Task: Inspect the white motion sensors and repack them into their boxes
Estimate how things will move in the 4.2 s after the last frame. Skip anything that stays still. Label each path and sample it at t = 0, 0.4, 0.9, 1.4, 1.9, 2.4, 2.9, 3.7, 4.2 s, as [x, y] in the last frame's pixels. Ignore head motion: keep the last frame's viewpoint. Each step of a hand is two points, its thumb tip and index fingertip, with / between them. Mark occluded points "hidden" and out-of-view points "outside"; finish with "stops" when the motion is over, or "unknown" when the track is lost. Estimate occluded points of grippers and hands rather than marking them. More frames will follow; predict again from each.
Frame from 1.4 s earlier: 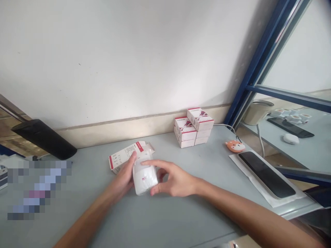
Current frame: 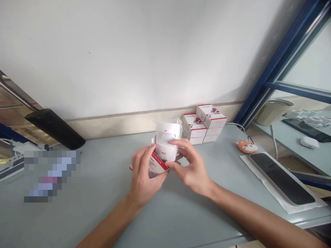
red and white detector box: [154, 165] [154, 167] [157, 168] [154, 156] [167, 165] [167, 160] [165, 157] [156, 152] [155, 153]
left hand: [165, 163]/[156, 147] [169, 166]/[149, 148] [166, 166]/[151, 148] [162, 160]/[147, 144] [166, 166]/[157, 148] [163, 166]/[163, 155] [163, 168]/[162, 152] [151, 154]/[143, 146] [148, 156]/[151, 146]
right hand: [168, 163]/[169, 146] [166, 166]/[164, 142] [169, 161]/[164, 150] [169, 161]/[164, 146] [182, 149]/[171, 152] [175, 149]/[175, 130] [173, 159]/[168, 151] [166, 166]/[166, 139] [160, 171]/[161, 152]

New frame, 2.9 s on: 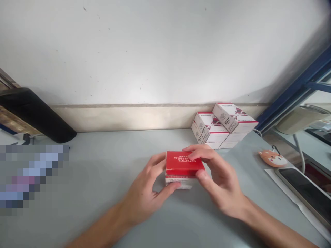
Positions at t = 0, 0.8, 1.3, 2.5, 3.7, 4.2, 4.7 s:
red and white detector box: [184, 169] [169, 160] [166, 162] [150, 135] stops
red and white detector box: [210, 127] [210, 127] [210, 127] [207, 126] [167, 165] [171, 168] [178, 179]
left hand: [175, 180]/[178, 159] [160, 160]/[150, 148] [154, 159]/[157, 147] [144, 148]/[149, 139] [176, 177]/[152, 145] [179, 186]/[157, 149] [174, 188]/[169, 158]
right hand: [198, 175]/[190, 161] [179, 178]/[182, 141] [170, 183]/[174, 158] [207, 142]/[205, 124] unknown

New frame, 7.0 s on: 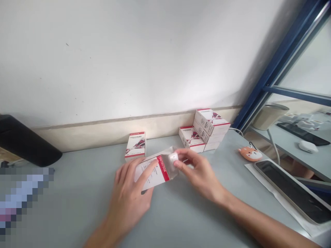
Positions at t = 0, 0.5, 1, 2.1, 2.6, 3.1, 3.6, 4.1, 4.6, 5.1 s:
red and white detector box: [153, 172] [153, 169] [151, 177] [149, 171] [151, 174] [153, 175] [147, 176] [135, 182] stops
white motion sensor with antenna: hidden hidden hidden hidden hidden hidden [186, 159] [165, 177] [171, 199] [179, 202]
clear plastic bag: hidden hidden hidden hidden hidden hidden [188, 154] [168, 173] [172, 193] [211, 130]
left hand: [145, 177]/[157, 163] [151, 177]/[148, 160] [148, 179]/[154, 166] [150, 178]/[147, 158] [149, 179]/[153, 163] [156, 184]/[155, 167] [145, 186]/[153, 169] [162, 184]/[166, 170] [165, 188]/[179, 182] [179, 213]/[180, 186]
right hand: [175, 160]/[174, 156] [195, 137]/[191, 136] [175, 181]/[159, 185] [203, 141]/[201, 143] [177, 175]/[171, 176] [179, 169]/[175, 175] [203, 137]/[198, 140] [188, 156]/[180, 155] [180, 159]/[177, 168] [227, 126]/[227, 122]

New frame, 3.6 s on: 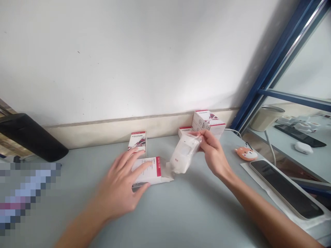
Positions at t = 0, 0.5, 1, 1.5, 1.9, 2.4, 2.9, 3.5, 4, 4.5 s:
red and white detector box: [146, 171] [135, 174] stops
white motion sensor with antenna: [182, 156] [162, 171] [167, 190] [174, 193] [157, 186] [157, 188] [163, 193] [162, 191] [162, 193] [162, 195]
clear plastic bag: [184, 152] [164, 167] [168, 184] [204, 129] [175, 153] stops
left hand: [144, 180]/[152, 165] [159, 177]/[163, 165] [161, 179]/[176, 176] [174, 202]/[177, 181] [149, 172]/[164, 169] [148, 176]/[163, 174] [155, 183]/[175, 180] [156, 180]/[173, 184] [153, 186]/[174, 177] [154, 187]/[173, 182]
right hand: [198, 135]/[194, 139] [183, 151]/[176, 151] [176, 154]/[173, 163] [218, 124]/[219, 122] [178, 163]/[175, 159] [169, 158]/[175, 176] [214, 121]/[213, 133] [240, 109]/[234, 124] [237, 111]/[243, 131] [243, 110]/[240, 131]

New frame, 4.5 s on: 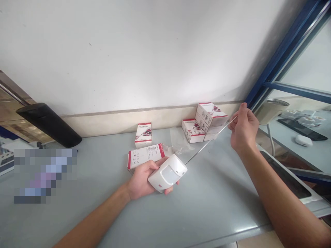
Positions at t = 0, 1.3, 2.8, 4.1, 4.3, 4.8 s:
white motion sensor with antenna: [168, 174] [167, 174] [164, 173] [143, 153] [147, 157] [154, 167]
clear plastic bag: [179, 141] [179, 141] [179, 141] [184, 131] [193, 134] [192, 141]
left hand: [161, 168]/[177, 164] [160, 168]/[177, 163] [158, 168]/[173, 164] [135, 149]/[148, 147] [140, 151]/[154, 148] [147, 156]/[165, 151]
right hand: [245, 101]/[241, 121] [241, 107]/[235, 110] [225, 117]/[230, 118] [190, 133]/[189, 134] [209, 118]/[208, 123] [204, 125]/[205, 128]

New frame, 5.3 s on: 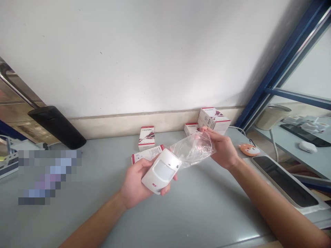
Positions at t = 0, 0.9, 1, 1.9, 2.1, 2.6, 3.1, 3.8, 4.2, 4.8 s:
white motion sensor with antenna: [161, 172] [162, 168] [163, 169] [175, 160] [176, 161] [178, 161] [178, 164] [175, 161] stops
clear plastic bag: [191, 149] [178, 139] [177, 138] [180, 145] [179, 148] [177, 155] [178, 160] [176, 158] stops
left hand: [155, 160]/[173, 154] [157, 163]/[169, 156] [160, 164]/[170, 158] [169, 165]/[173, 158] [174, 171]/[175, 155] [178, 177]/[177, 163] [184, 179]/[179, 165] [196, 235]/[199, 214] outside outside
right hand: [204, 132]/[204, 134] [182, 158]/[177, 157] [183, 159]/[180, 157] [180, 165]/[176, 158] [181, 169]/[181, 160] [183, 179]/[176, 164] [179, 185]/[172, 167] [180, 178]/[176, 172] [178, 180]/[173, 168] [177, 181]/[173, 167]

